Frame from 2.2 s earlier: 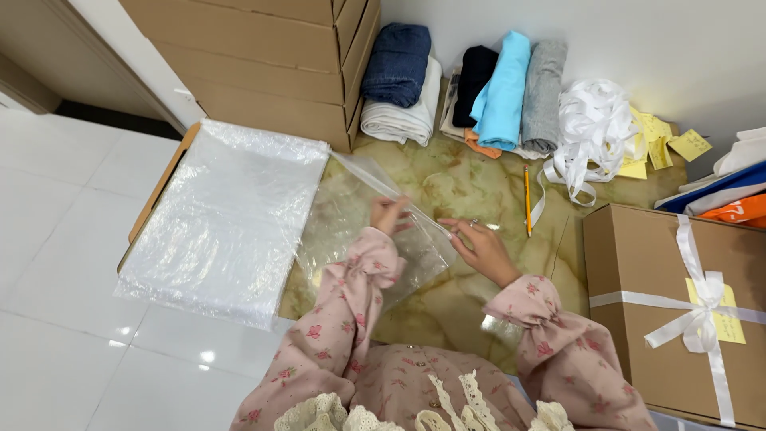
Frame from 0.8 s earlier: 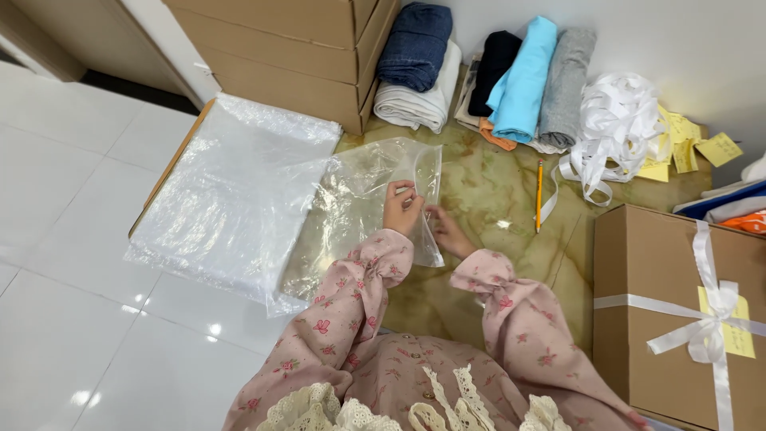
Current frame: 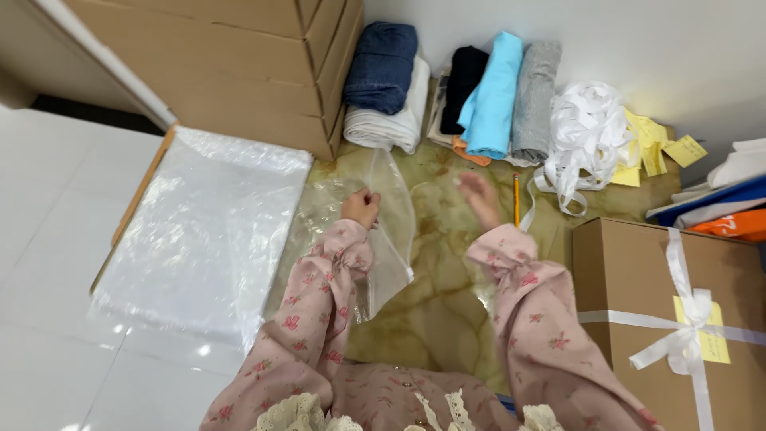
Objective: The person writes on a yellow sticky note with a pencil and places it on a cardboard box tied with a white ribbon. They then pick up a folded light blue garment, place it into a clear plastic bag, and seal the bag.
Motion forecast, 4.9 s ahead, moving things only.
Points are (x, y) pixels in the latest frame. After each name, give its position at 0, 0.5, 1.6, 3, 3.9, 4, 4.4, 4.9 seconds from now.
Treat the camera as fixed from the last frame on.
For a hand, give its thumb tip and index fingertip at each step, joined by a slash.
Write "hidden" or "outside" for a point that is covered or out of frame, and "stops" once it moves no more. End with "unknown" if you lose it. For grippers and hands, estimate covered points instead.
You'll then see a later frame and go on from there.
clear plastic zip bag: (335, 245) (344, 230) (351, 241) (350, 252) (343, 242) (351, 246) (356, 223) (351, 226)
folded light blue garment: (493, 96) (492, 80) (506, 155) (484, 254) (432, 255) (427, 255) (415, 240) (387, 253)
left hand: (379, 197)/(378, 207) (404, 191)/(397, 198) (418, 216)/(411, 222) (423, 243)/(417, 245) (435, 237)/(424, 242) (442, 241)/(433, 244) (381, 225)/(375, 221) (313, 269)/(308, 277)
right hand: (457, 183)/(461, 173) (465, 107)/(510, 96) (521, 180)/(517, 175) (479, 223)/(490, 230) (420, 232)/(428, 234) (428, 236)/(430, 231) (416, 222)/(421, 219) (389, 238)/(391, 236)

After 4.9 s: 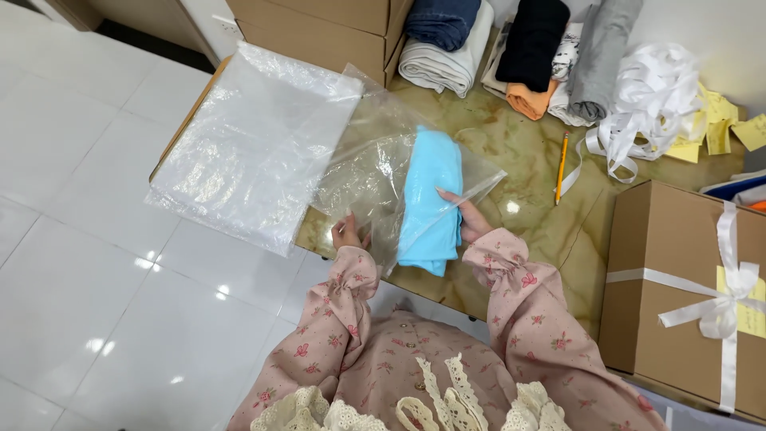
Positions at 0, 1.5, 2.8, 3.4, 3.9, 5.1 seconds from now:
clear plastic zip bag: (395, 174) (489, 148) (451, 163) (444, 185) (427, 185) (432, 203)
folded light blue garment: (430, 201) (482, 207) (456, 167) (448, 163) (430, 137) (425, 137)
left hand: (352, 212)/(344, 221) (428, 199)/(412, 197) (428, 206)/(437, 212) (388, 202)/(398, 212) (371, 206)/(381, 216) (387, 273)/(382, 251)
right hand: (434, 186)/(433, 190) (499, 191)/(486, 196) (462, 156)/(451, 162) (464, 162)/(456, 170) (441, 133)/(434, 142) (519, 283)/(553, 269)

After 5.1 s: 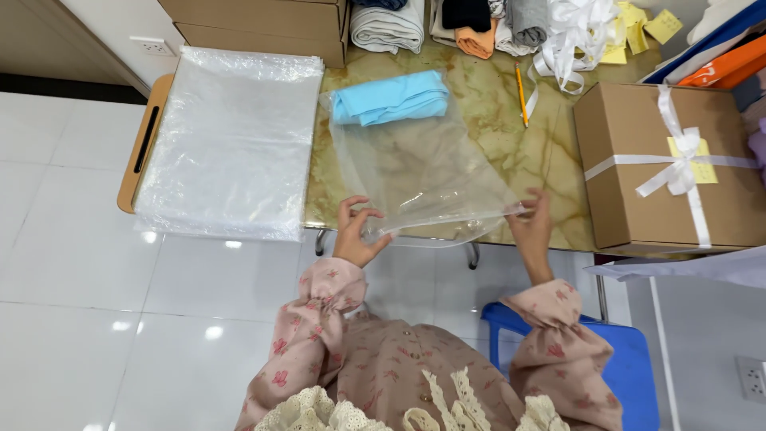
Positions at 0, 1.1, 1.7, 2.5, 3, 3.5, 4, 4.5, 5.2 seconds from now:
clear plastic zip bag: (413, 162) (411, 170) (403, 163) (405, 153) (406, 148) (407, 151) (413, 144) (440, 63) (435, 99)
folded light blue garment: (389, 98) (389, 98) (389, 98) (389, 98) (392, 84) (400, 79) (415, 73) outside (451, 55)
left hand: (392, 234)/(381, 215) (371, 246)/(377, 262) (335, 239)/(328, 254) (336, 172)/(327, 175) (344, 145)/(337, 156) (352, 122)/(346, 134) (347, 90)/(344, 88) (372, 6)/(371, 5) (365, 126)/(364, 127)
right hand: (505, 211)/(530, 190) (376, 255)/(381, 271) (503, 226)/(504, 240) (483, 169)/(490, 177) (476, 146)/(474, 159) (456, 119)/(456, 131) (481, 79)/(483, 82) outside/(538, 3) (514, 130)/(510, 134)

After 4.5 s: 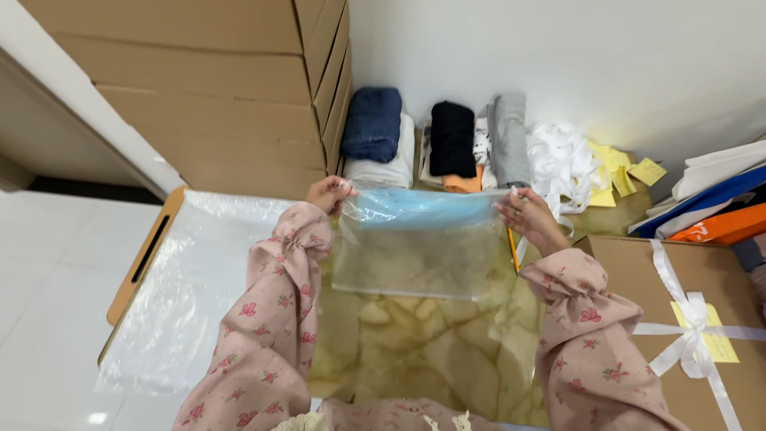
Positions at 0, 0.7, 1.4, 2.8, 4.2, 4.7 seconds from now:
clear plastic zip bag: (416, 239) (414, 266) (416, 267) (407, 261) stops
folded light blue garment: (421, 210) (418, 261) (421, 269) (405, 244) (406, 230) (406, 228)
left hand: (351, 186)/(351, 185) (343, 291)/(343, 290) (371, 263)/(359, 269) (400, 243)/(393, 228) stops
right hand: (511, 189)/(509, 192) (497, 305)/(493, 307) (478, 275)/(483, 276) (414, 243)/(424, 225) stops

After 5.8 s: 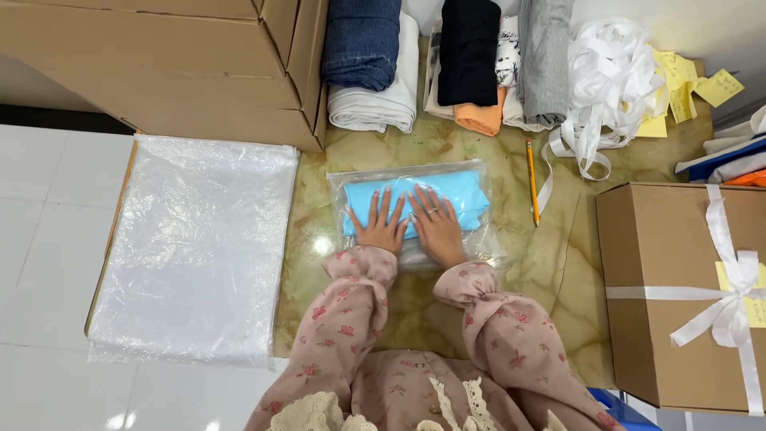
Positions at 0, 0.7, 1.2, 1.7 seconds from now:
clear plastic zip bag: (413, 215) (415, 221) (414, 228) (305, 246)
folded light blue garment: (414, 204) (415, 209) (413, 216) (301, 229)
left hand: (407, 219)/(404, 194) (355, 212)/(346, 198) (339, 215)/(341, 225) (214, 233)/(223, 241)
right hand: (413, 218)/(408, 195) (478, 214)/(486, 193) (480, 208)/(479, 219) (378, 224)/(374, 232)

